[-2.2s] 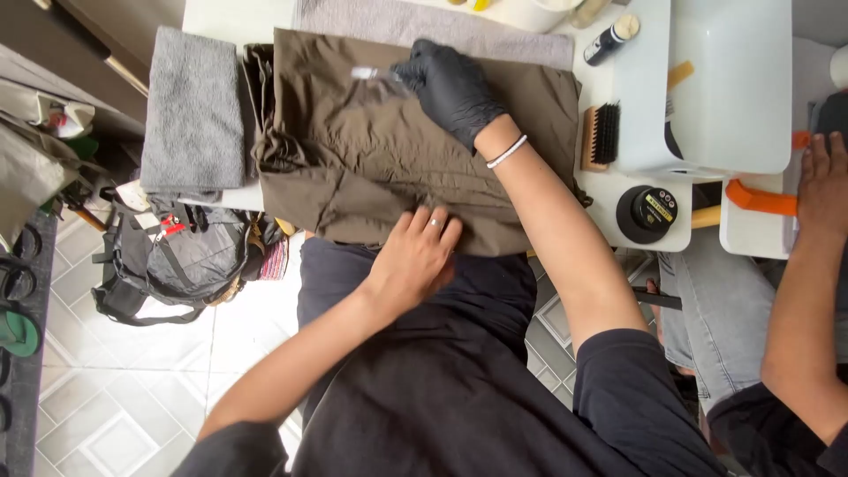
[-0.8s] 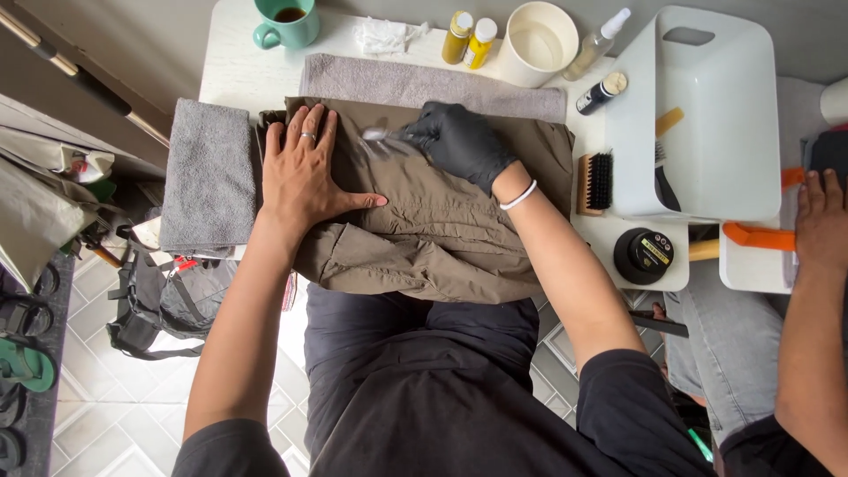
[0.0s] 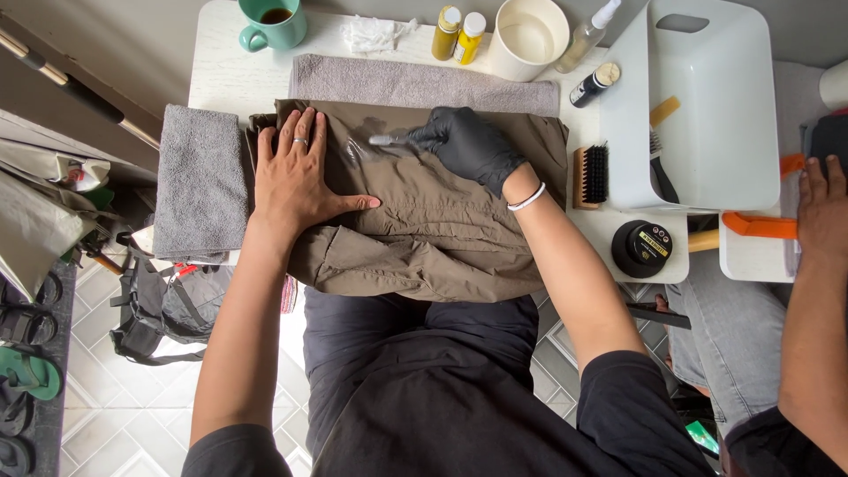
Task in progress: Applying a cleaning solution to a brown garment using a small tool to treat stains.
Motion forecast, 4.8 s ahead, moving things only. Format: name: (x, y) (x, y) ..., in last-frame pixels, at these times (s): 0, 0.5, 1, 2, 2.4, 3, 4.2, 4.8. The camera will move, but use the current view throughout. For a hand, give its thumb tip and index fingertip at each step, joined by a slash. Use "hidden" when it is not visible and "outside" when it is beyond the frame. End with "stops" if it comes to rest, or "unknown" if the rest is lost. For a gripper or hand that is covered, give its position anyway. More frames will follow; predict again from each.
clear toothbrush: (403, 140) (419, 129) (439, 116) (433, 175) (423, 167) (411, 161) (415, 163) (419, 125)
left hand: (382, 210)/(321, 117) (380, 212)/(320, 117) (401, 196)/(334, 111) stops
right hand: (420, 140)/(412, 145) (437, 134)/(428, 137) (452, 128)/(451, 130) (449, 176)/(446, 176) (437, 170)/(433, 172) (424, 167)/(420, 169) (429, 167)/(429, 171) (432, 136)/(426, 139)

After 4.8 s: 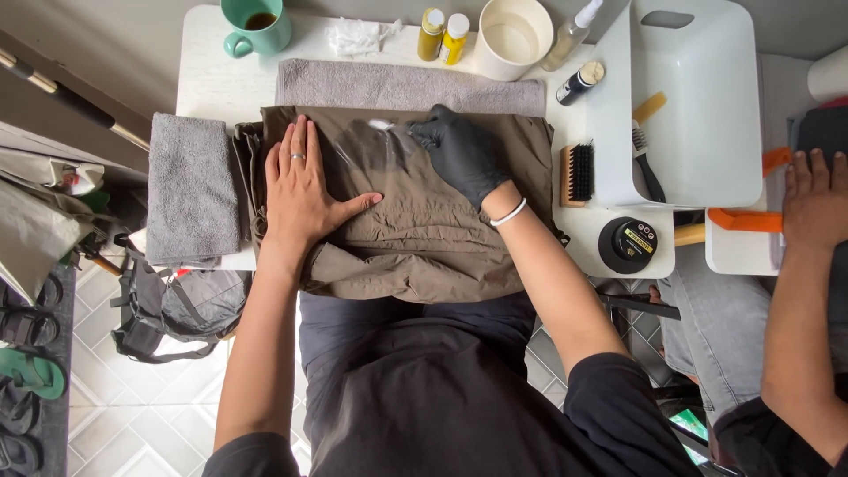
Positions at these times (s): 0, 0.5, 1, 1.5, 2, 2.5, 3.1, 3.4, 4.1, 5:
clear toothbrush: (403, 129) (369, 149) (364, 162) (342, 146) (333, 141) (384, 177) (362, 166) (359, 164) (387, 159) (415, 145)
left hand: (385, 204)/(311, 125) (372, 198)/(297, 143) (372, 198)/(297, 143) (376, 203)/(294, 139) (373, 204)/(294, 139) (379, 204)/(296, 142) (378, 206)/(284, 135) (379, 207)/(283, 135) (380, 204)/(300, 119) (406, 187)/(338, 108)
right hand: (417, 139)/(410, 142) (379, 145)/(373, 148) (374, 159)/(374, 160) (360, 146)/(352, 123) (348, 154)/(347, 123) (393, 191)/(387, 167) (390, 191)/(381, 169) (387, 188)/(383, 163) (401, 164)/(385, 144) (423, 155)/(425, 151)

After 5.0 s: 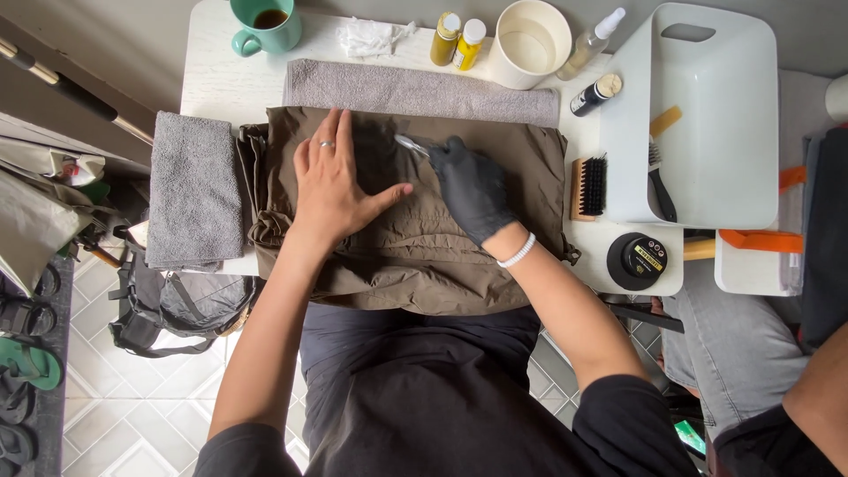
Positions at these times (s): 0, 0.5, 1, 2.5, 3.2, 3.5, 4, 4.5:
clear toothbrush: (423, 151) (444, 158) (430, 148) (447, 168) (410, 161) (378, 132) (345, 142) (353, 172)
left hand: (413, 196)/(346, 112) (412, 208)/(350, 108) (413, 209)/(350, 109) (412, 209)/(349, 109) (384, 207)/(303, 140) (389, 211)/(301, 149) (389, 211)/(292, 147) (389, 213)/(293, 148)
right hand: (431, 161)/(433, 157) (459, 172)/(458, 172) (440, 164)/(440, 159) (458, 185)/(456, 179) (421, 167)/(417, 167) (391, 138)/(384, 141) (357, 142)/(362, 147) (365, 172)/(366, 171)

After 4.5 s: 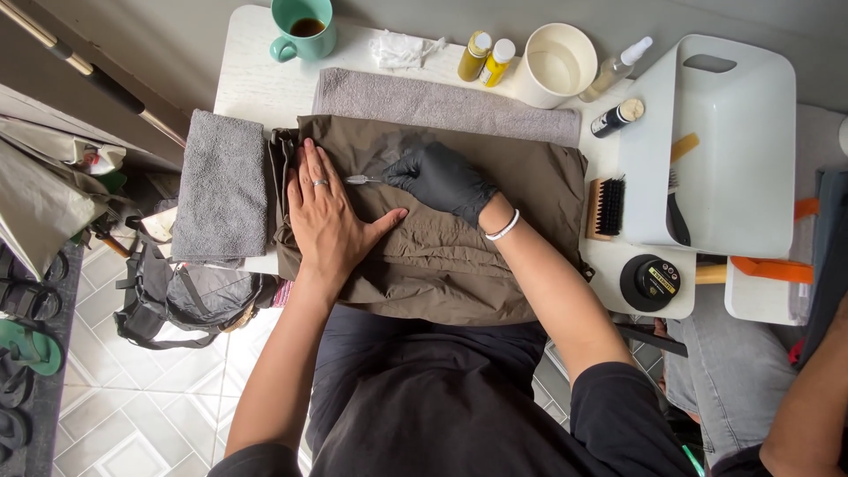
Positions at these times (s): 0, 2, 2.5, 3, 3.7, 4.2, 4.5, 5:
clear toothbrush: (378, 179) (480, 214) (480, 214) (480, 214) (443, 184) (394, 157) (372, 168) (380, 156)
left hand: (410, 220)/(321, 152) (464, 306)/(435, 288) unknown
right hand: (389, 179)/(389, 178) (547, 194)/(562, 194) (559, 184)/(578, 195) (603, 166)/(625, 190) (441, 196)/(455, 185) (411, 162)/(400, 155) (381, 165)/(379, 163) (379, 158)/(381, 163)

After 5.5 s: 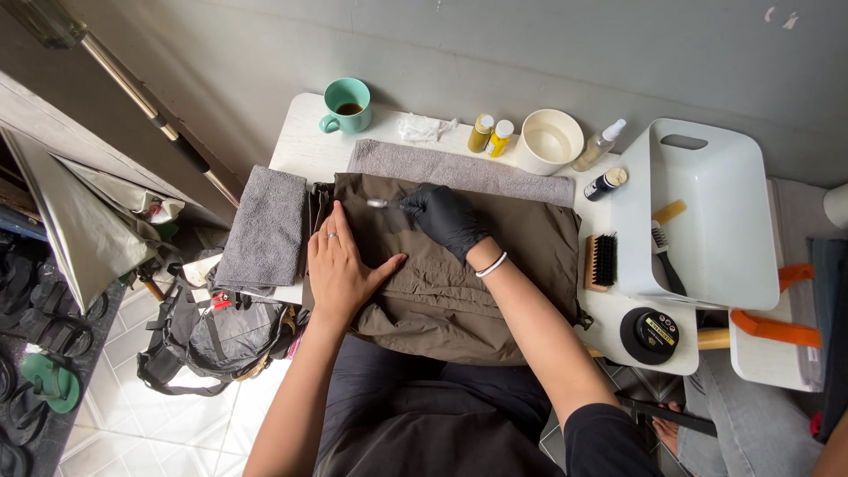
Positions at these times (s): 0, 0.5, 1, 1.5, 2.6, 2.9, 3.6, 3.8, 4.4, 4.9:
clear toothbrush: (398, 205) (423, 218) (418, 216) (412, 207) (412, 201) (401, 203) (402, 228) (404, 224) (491, 234) (473, 242)
left hand: (405, 260)/(338, 204) (407, 261)/(341, 206) (405, 261)/(339, 204) (405, 261)/(338, 204) (405, 262)/(337, 204) (406, 260)/(338, 203) (406, 260)/(344, 205) (407, 260)/(355, 211) (408, 261)/(370, 201) (446, 267)/(405, 193)
right hand: (408, 205)/(407, 208) (433, 215)/(432, 221) (423, 213)/(427, 217) (422, 205)/(421, 209) (423, 203)/(424, 210) (400, 206)/(403, 213) (408, 223)/(407, 222) (408, 218)/(406, 218) (495, 244)/(493, 239) (481, 255)/(475, 249)

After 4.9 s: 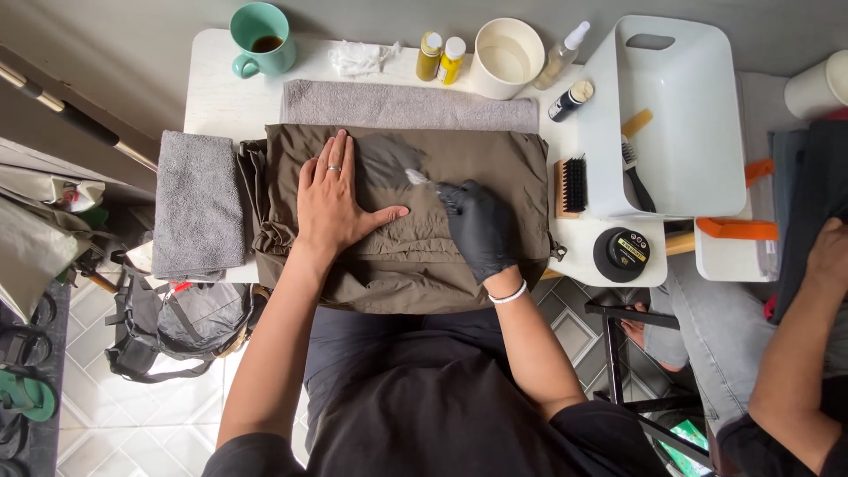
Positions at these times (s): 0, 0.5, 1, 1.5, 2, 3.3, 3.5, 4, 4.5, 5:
clear toothbrush: (435, 186) (421, 175) (389, 193) (386, 179) (392, 168) (459, 187) stops
round black tin with yellow label: (628, 250) (628, 250) (628, 250) (628, 250) (628, 250) (629, 247) (625, 248) (687, 132) (626, 107) (624, 106)
left hand: (409, 218)/(350, 140) (408, 220)/(345, 136) (409, 222)/(345, 137) (409, 221)/(345, 135) (409, 223)/(344, 136) (393, 203)/(330, 144) stops
right hand: (445, 199)/(438, 192) (429, 187)/(420, 180) (402, 197)/(394, 193) (391, 182)/(387, 184) (403, 172)/(401, 184) (613, 234)/(634, 231) (609, 236)/(637, 231) (667, 132)/(690, 116) (620, 106)/(632, 76) (605, 245)/(655, 245)

